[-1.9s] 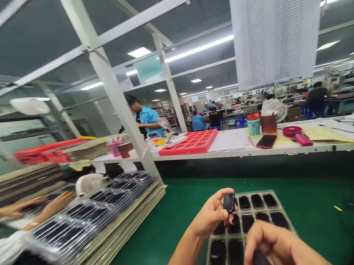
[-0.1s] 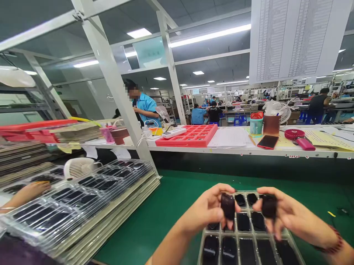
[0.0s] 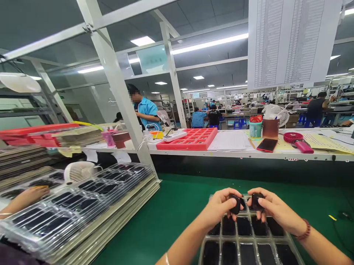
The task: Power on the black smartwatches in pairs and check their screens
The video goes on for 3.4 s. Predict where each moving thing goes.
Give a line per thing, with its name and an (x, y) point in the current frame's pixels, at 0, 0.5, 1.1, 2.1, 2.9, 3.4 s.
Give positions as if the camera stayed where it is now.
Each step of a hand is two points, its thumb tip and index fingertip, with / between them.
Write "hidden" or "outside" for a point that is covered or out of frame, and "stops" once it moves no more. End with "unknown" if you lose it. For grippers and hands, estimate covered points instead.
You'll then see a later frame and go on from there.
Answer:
black smartwatch: (257, 201) (248, 203) (249, 198) (248, 203) stops
left hand: (238, 202)/(240, 197) (240, 208)/(239, 199) (237, 198)/(238, 190) (240, 203)/(239, 195) stops
right hand: (260, 202)/(251, 195) (248, 208)/(242, 199) (250, 200)/(244, 189) (248, 207)/(242, 197) (247, 206)/(242, 198) (249, 208)/(243, 197)

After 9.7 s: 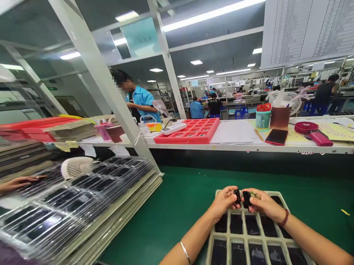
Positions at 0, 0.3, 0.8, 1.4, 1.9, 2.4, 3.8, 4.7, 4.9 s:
left hand: (238, 196)/(238, 189) (238, 203)/(239, 189) (238, 197)/(241, 196) (240, 204)/(241, 198) (242, 203)/(243, 197) (242, 199)/(243, 196) (241, 201)/(240, 189) (240, 200)/(242, 196) (239, 200)/(242, 196)

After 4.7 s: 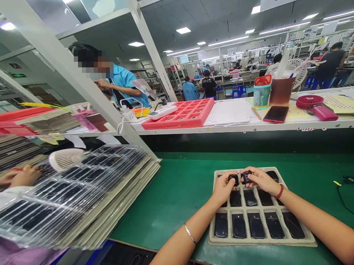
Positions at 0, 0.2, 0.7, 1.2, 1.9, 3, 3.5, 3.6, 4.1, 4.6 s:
left hand: (236, 179)/(238, 175) (235, 179)/(238, 175) (235, 179)/(238, 175) (235, 180)/(236, 173) (236, 182)/(236, 171) (242, 184)/(237, 171) (243, 188)/(238, 174) unknown

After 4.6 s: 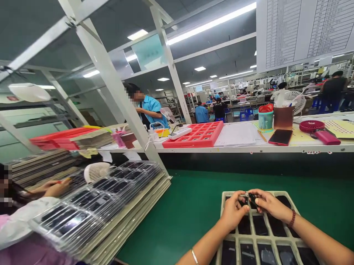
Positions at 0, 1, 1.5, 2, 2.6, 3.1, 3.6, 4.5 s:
black smartwatch: (242, 199) (230, 201) stops
black smartwatch: (253, 199) (243, 200) (254, 202) hidden hidden hidden hidden hidden
black smartwatch: hidden hidden (268, 202) (251, 199) (250, 201) (252, 203) (250, 199) (250, 196)
black smartwatch: hidden hidden (277, 198) (266, 196) (260, 210) (261, 205) (262, 200) (259, 197)
left hand: (250, 208)/(245, 194) (229, 196)/(232, 194) (246, 200)/(249, 195) (253, 198)/(254, 197) (250, 197)/(253, 194) (252, 200)/(253, 191) (252, 197)/(255, 196) (250, 194)/(250, 187)
right hand: (254, 200)/(248, 194) (245, 196)/(243, 197) (272, 198)/(270, 199) (265, 196)/(268, 195) (255, 216)/(254, 214) unknown

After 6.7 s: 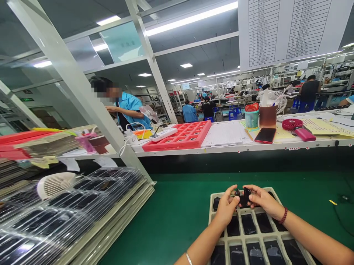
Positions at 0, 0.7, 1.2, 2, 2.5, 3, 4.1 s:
left hand: (240, 196)/(238, 187) (239, 195)/(239, 188) (240, 200)/(241, 193) (238, 204)/(240, 189) (241, 199)/(241, 192) (241, 199)/(241, 195) (240, 200)/(241, 196)
right hand: (248, 197)/(243, 188) (248, 195)/(243, 188) (248, 198)/(245, 193) (252, 201)/(245, 191) (249, 194)/(246, 194) (247, 197)/(245, 196) (247, 198)/(246, 198)

